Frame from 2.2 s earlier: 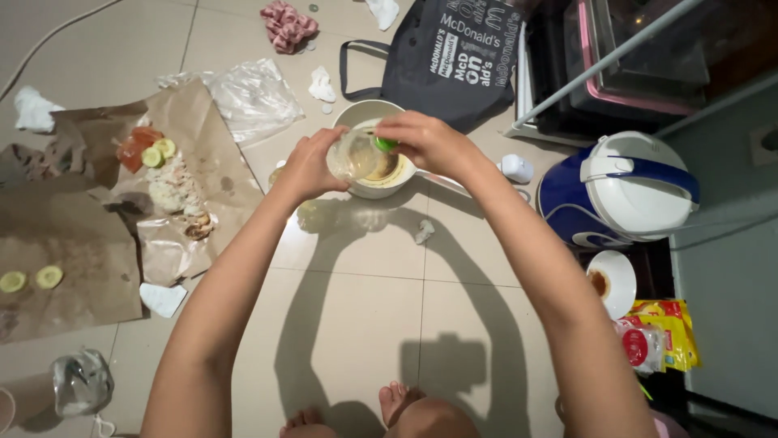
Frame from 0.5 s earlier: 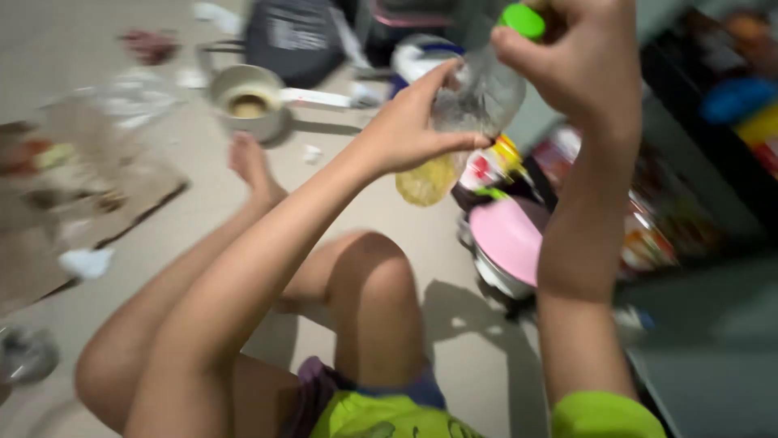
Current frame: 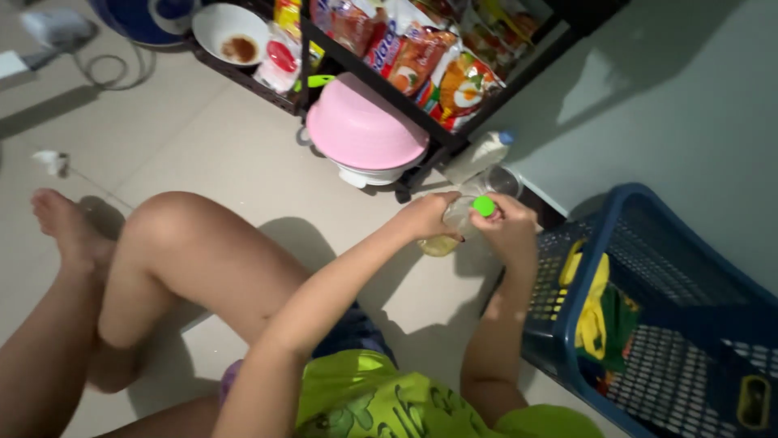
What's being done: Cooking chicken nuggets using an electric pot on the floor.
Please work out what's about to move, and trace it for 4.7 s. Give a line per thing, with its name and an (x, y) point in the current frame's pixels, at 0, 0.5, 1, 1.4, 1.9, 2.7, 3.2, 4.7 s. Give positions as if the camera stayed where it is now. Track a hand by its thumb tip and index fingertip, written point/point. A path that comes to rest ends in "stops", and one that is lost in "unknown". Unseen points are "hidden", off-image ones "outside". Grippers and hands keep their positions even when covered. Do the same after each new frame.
clear oil bottle with green cap: (458, 224) (422, 231) hidden hidden hidden hidden hidden hidden
left hand: (458, 239)/(458, 192) (361, 163)/(347, 133) outside outside outside outside outside outside
right hand: (468, 208)/(479, 196) (415, 169)/(428, 145) outside outside outside outside outside outside

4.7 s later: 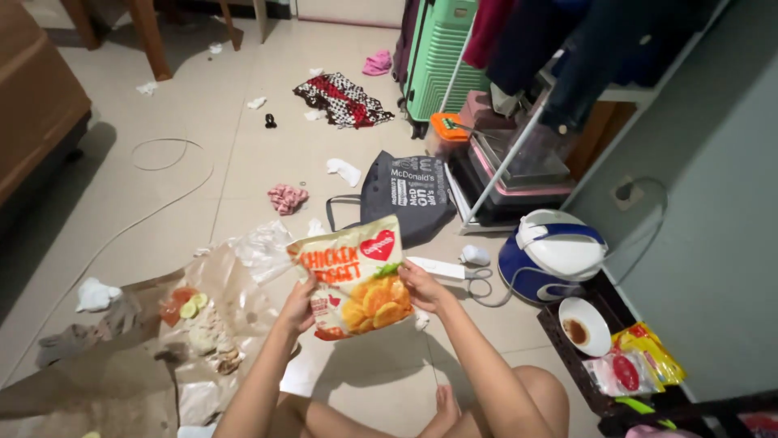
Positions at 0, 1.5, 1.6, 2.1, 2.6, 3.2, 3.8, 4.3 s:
chicken nugget bag: (353, 279) (356, 313) (364, 315) (380, 298) (372, 293) (391, 284) (386, 297) (371, 339)
left hand: (312, 271)/(328, 268) (318, 295)/(335, 288) (338, 312)/(341, 289) (328, 280)/(343, 280) (321, 269)/(339, 265) (362, 273)/(364, 270) (347, 277)/(361, 280) (347, 325)/(350, 322)
right hand: (395, 269)/(386, 261) (388, 318)/(385, 292) (395, 322)/(392, 300) (417, 304)/(416, 282) (417, 285)/(409, 270) (443, 258)/(425, 261) (438, 265)/(417, 269) (410, 310)/(399, 316)

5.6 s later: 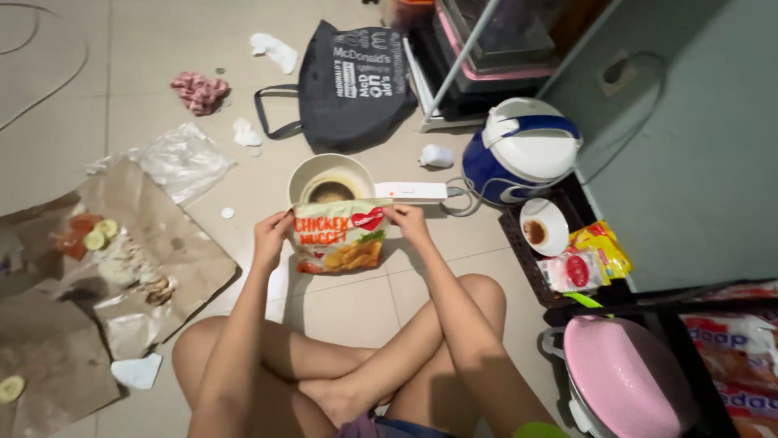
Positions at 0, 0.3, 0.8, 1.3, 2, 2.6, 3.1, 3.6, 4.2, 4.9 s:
chicken nugget bag: (339, 236) (339, 233) (339, 237) (342, 255) (342, 277) (340, 292) (340, 292) (339, 286) (345, 281) (345, 281)
left hand: (289, 216)/(295, 213) (289, 211)/(296, 216) (288, 211)/(296, 214) (311, 249)/(307, 242) (307, 250)/(305, 254) (284, 228)/(286, 221) (280, 224)/(286, 215) (299, 250)/(300, 255) (284, 215)/(282, 211) (706, 55)/(694, 35)
right hand: (384, 209)/(382, 211) (386, 205)/(382, 206) (387, 201)/(382, 203) (372, 243)/(373, 236) (383, 256)/(383, 257) (369, 234)/(378, 218) (368, 227)/(373, 209) (373, 240)/(373, 240) (403, 212)/(404, 201) outside

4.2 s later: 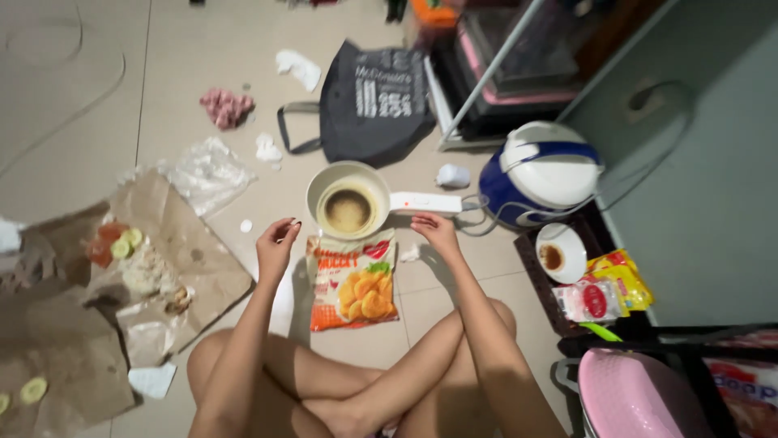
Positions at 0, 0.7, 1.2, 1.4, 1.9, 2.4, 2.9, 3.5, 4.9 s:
chicken nugget bag: (353, 281) (353, 281) (353, 281) (353, 281) (353, 281) (353, 281) (353, 281) (369, 293) (366, 257)
black-handled scissors: hidden outside outside outside outside (729, 140) (429, 238) (415, 252) (448, 231)
left hand: (298, 226)/(296, 222) (714, 77)/(702, 59) outside outside outside (737, 186)/(730, 195) (323, 246)/(316, 237) (329, 253)/(332, 257) (371, 237)/(368, 233)
right hand: (414, 225)/(415, 214) outside unknown

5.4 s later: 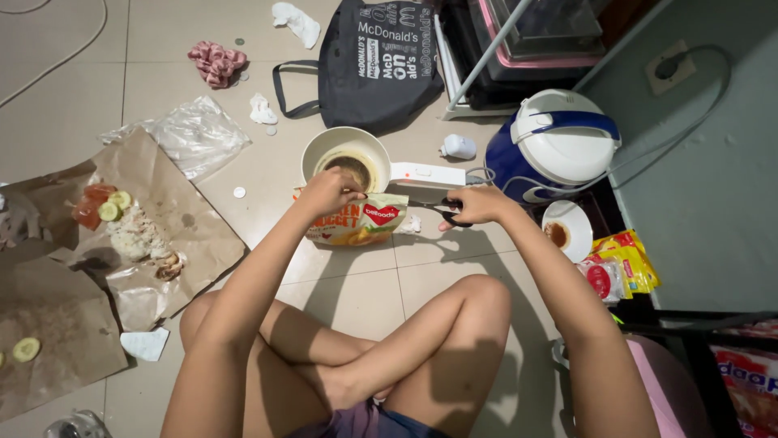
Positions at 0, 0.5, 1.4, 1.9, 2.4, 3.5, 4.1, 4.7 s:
black-handled scissors: (435, 207) (433, 208) (426, 207) (416, 206) (404, 204) (392, 204) (388, 205) (380, 201)
left hand: (363, 199)/(360, 194) (364, 199)/(360, 193) (364, 199)/(361, 194) (364, 200)/(363, 195) (365, 200)/(363, 194) (365, 195)/(364, 190) (368, 196)/(366, 190) (334, 192)/(331, 188)
right hand: (441, 231)/(455, 208) (443, 229)/(462, 212) (442, 224)/(454, 209) (424, 231)/(440, 210) (418, 227)/(431, 207) (401, 225)/(409, 202) (392, 225)/(405, 202) (391, 225)/(398, 201)

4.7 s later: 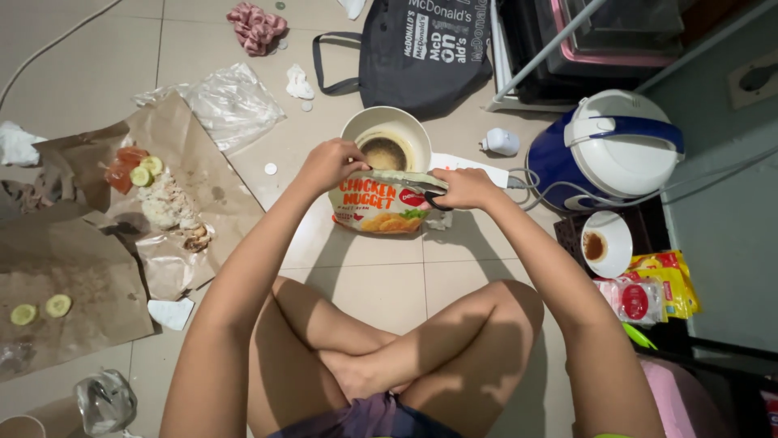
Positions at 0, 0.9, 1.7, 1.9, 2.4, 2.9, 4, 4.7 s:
black-handled scissors: (413, 184) (410, 179) (405, 180) (403, 178) (399, 178) (397, 174) (396, 177) (389, 174)
left hand: (368, 169)/(364, 164) (366, 164)/(363, 153) (352, 176)/(355, 179) (352, 178)/(356, 180) (353, 182)/(357, 182) (339, 183)/(348, 171) (347, 186)/(354, 161) (349, 187)/(356, 161)
right hand: (424, 210)/(432, 185) (417, 205)/(427, 179) (415, 206)/(429, 192) (411, 204)/(433, 191) (405, 203)/(427, 186) (407, 198)/(431, 183) (405, 199)/(427, 185) (405, 188)/(412, 182)

